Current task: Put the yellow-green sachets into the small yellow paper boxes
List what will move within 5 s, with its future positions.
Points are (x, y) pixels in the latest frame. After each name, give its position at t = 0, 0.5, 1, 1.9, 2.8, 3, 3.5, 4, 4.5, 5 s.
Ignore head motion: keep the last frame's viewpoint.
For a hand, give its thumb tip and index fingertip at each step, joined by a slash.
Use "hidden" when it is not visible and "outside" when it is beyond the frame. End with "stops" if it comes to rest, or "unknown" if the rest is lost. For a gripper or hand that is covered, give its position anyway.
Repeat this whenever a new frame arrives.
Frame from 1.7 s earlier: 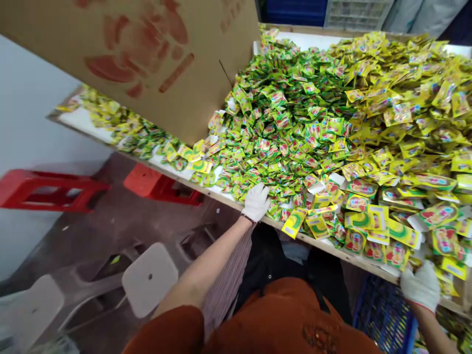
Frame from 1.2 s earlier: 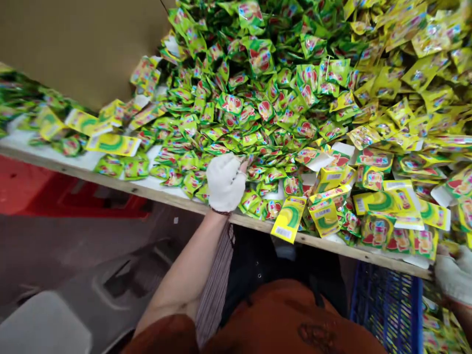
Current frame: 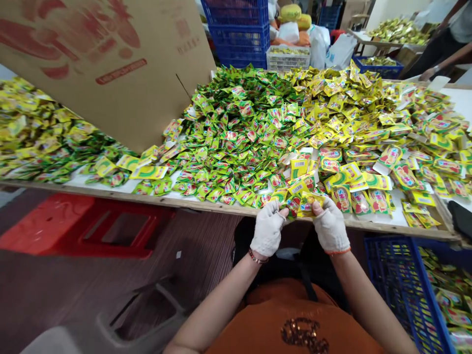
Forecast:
small yellow paper box: (279, 200) (299, 213) (293, 217) (282, 211) (290, 224) (289, 224) (292, 227) (291, 225) (266, 199) (258, 199)
bunch of yellow-green sachets: (305, 205) (317, 211) (312, 219) (298, 209) (304, 218) (303, 219) (303, 222) hidden hidden hidden
left hand: (292, 210)/(285, 210) (304, 213)/(298, 212) (299, 215)/(294, 214) (281, 226)/(275, 196) (285, 233)/(287, 212) (284, 233)/(286, 211) (285, 231)/(291, 213) (287, 228)/(293, 210) (263, 205)/(262, 191) (320, 205)/(318, 202)
right hand: (311, 202)/(308, 201) (320, 207)/(317, 205) (306, 217)/(305, 211) (299, 206)/(299, 203) (300, 218)/(297, 216) (302, 220)/(296, 218) (304, 227)/(303, 229) (301, 230)/(298, 233) (401, 204)/(401, 207) (409, 202)/(416, 203)

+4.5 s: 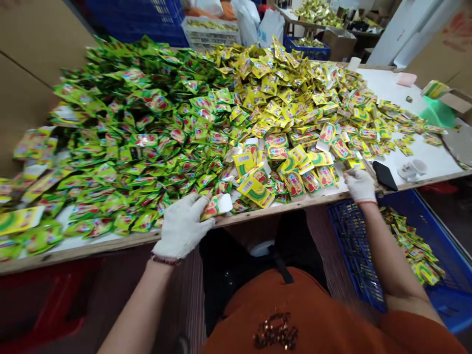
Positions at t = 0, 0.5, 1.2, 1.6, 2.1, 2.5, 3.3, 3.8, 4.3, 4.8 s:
small yellow paper box: (213, 206) (202, 210) stops
small yellow paper box: hidden hidden hidden hidden hidden (235, 200) (251, 202) (260, 215) (267, 213) (270, 214)
bunch of yellow-green sachets: hidden (352, 174) (279, 189) (284, 183) (286, 188) (281, 206) (289, 200) (276, 209) (278, 207) hidden
left hand: (211, 214)/(206, 198) (275, 195)/(272, 192) (275, 178)/(274, 185) (276, 168)/(269, 179) (282, 183)/(277, 180) (269, 198)/(269, 210) (250, 210)/(252, 204) (259, 225)/(258, 205) (268, 223)/(265, 201) (268, 221)/(269, 201)
right hand: (341, 174)/(342, 176) (348, 170)/(353, 170) (284, 185)/(281, 183) (290, 179)/(284, 176) (290, 179)/(295, 175) (282, 205)/(286, 200) (286, 194)/(291, 192) (274, 202)/(280, 202) (277, 204)/(277, 206) (279, 213)/(281, 218)

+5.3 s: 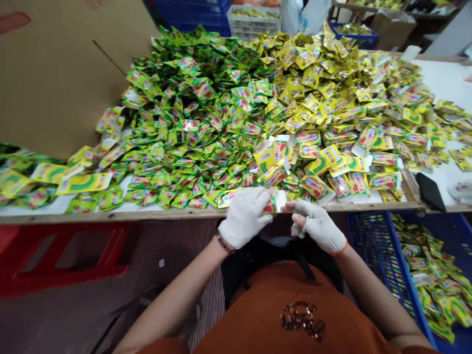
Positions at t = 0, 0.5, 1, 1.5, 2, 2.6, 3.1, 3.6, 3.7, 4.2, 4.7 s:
small yellow paper box: (271, 203) (283, 209) (278, 210) (277, 211) (270, 212) (236, 194) (222, 199) stops
bunch of yellow-green sachets: hidden hidden hidden hidden hidden hidden (393, 192) (332, 191) (314, 189) (304, 195) (301, 207)
left hand: (268, 212)/(270, 194) (286, 217)/(281, 188) (268, 207)/(273, 198) (270, 206)/(273, 197) (272, 216)/(273, 194) (231, 198)/(234, 184) (288, 187)/(291, 187) (284, 161)/(283, 168) (289, 162)/(284, 172) (301, 192)/(298, 195) (301, 206)/(294, 206)
right hand: (290, 215)/(285, 210) (287, 209)/(291, 202) (287, 209)/(292, 203) (287, 210)/(293, 203) (278, 212)/(279, 204) (365, 192)/(362, 191) (397, 188)/(398, 187) (335, 189)/(332, 190) (315, 183)/(312, 184) (309, 192)/(314, 199) (305, 200)/(308, 202)

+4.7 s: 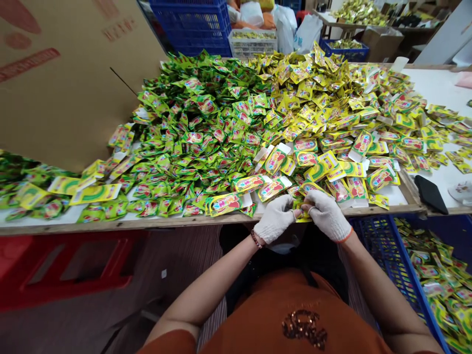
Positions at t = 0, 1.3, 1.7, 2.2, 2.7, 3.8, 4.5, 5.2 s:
small yellow paper box: (271, 189) (288, 205) (296, 206) (296, 212) hidden (254, 177) stops
bunch of yellow-green sachets: (302, 211) (305, 204) (306, 197) (306, 208) hidden hidden hidden hidden
bunch of yellow-green sachets: hidden hidden hidden hidden hidden hidden (384, 200) (302, 201)
left hand: (301, 210)/(295, 211) (287, 213)/(288, 196) (292, 214)/(292, 201) (295, 213)/(297, 202) unknown
right hand: (305, 205)/(308, 207) (306, 202)/(304, 197) (304, 202)/(302, 198) (306, 208)/(304, 206) (301, 214)/(303, 213) (296, 197)/(292, 191) (374, 192)/(385, 193) (309, 195)/(313, 201)

